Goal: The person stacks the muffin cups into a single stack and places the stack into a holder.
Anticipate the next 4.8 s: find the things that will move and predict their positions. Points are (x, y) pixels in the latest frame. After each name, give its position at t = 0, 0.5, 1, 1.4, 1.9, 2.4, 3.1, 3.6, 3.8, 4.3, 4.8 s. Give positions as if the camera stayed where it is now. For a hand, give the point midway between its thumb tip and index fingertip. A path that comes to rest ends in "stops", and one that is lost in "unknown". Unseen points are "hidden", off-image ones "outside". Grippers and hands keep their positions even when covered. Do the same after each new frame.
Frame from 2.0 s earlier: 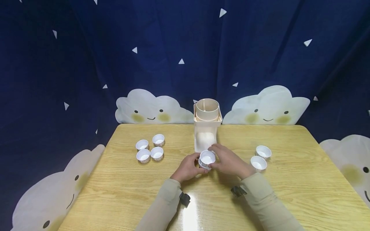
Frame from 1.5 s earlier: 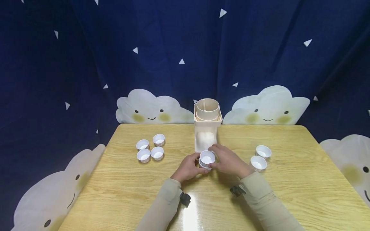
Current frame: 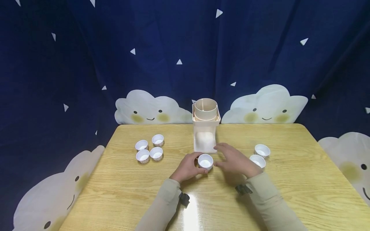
right hand: (217, 154) (234, 146) (249, 143) (259, 146) (269, 148) (263, 156) (259, 161) (258, 163) (259, 162) (260, 164) (263, 163)

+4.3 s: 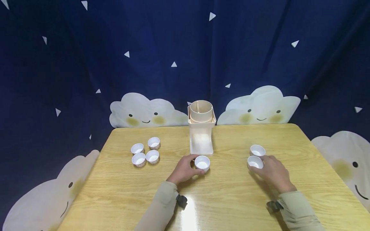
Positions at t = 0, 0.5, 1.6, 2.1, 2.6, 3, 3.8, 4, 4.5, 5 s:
white muffin cup: (256, 163) (259, 163) (269, 155) (264, 154) (260, 152) (259, 150) (254, 149) (252, 148) (247, 148) (240, 148)
right hand: (256, 164) (259, 163) (269, 156) (266, 155) (261, 152) (260, 151) (256, 149) (254, 149) (248, 148) (242, 148)

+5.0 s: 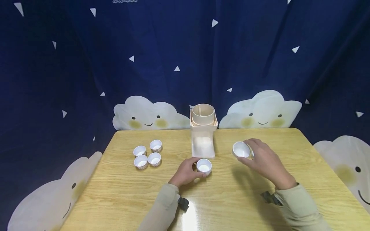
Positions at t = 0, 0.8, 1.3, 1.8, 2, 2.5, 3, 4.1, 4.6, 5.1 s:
white muffin cup: (241, 150) (231, 152) (222, 153) (218, 154) (217, 155) (214, 157) (212, 158) (209, 160) stops
right hand: (243, 151) (233, 151) (225, 153) (220, 155) (219, 155) (216, 157) (214, 158) (210, 161) stops

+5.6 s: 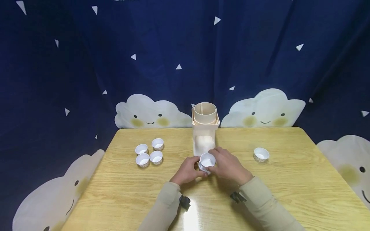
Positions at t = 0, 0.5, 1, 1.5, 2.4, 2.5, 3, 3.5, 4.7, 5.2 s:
right hand: (210, 162) (210, 162) (210, 162) (209, 162) (214, 157) (218, 153) (240, 139) (251, 139) (265, 145) (264, 150)

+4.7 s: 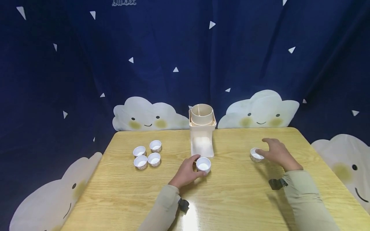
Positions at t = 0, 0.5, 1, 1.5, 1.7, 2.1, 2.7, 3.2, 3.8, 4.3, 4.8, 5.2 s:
white muffin cup: (257, 155) (257, 155) (257, 155) (257, 155) (257, 155) (257, 155) (257, 154) (258, 155) (256, 153) (252, 150) (249, 148) (245, 149)
right hand: (261, 145) (260, 150) (259, 152) (259, 153) (259, 153) (260, 153) (258, 154) (259, 156) (257, 153) (254, 151) (250, 149) (247, 149)

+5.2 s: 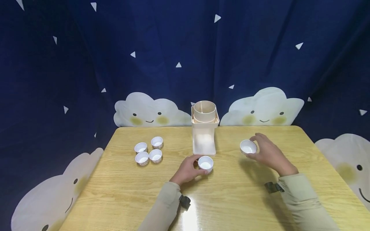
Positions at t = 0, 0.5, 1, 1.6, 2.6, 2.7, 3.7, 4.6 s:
white muffin cup: (248, 148) (241, 149) (235, 149) (228, 149) (216, 152) (214, 153) (208, 159) (207, 161)
right hand: (250, 148) (243, 149) (238, 150) (231, 150) (219, 153) (217, 154) (211, 161) (210, 162)

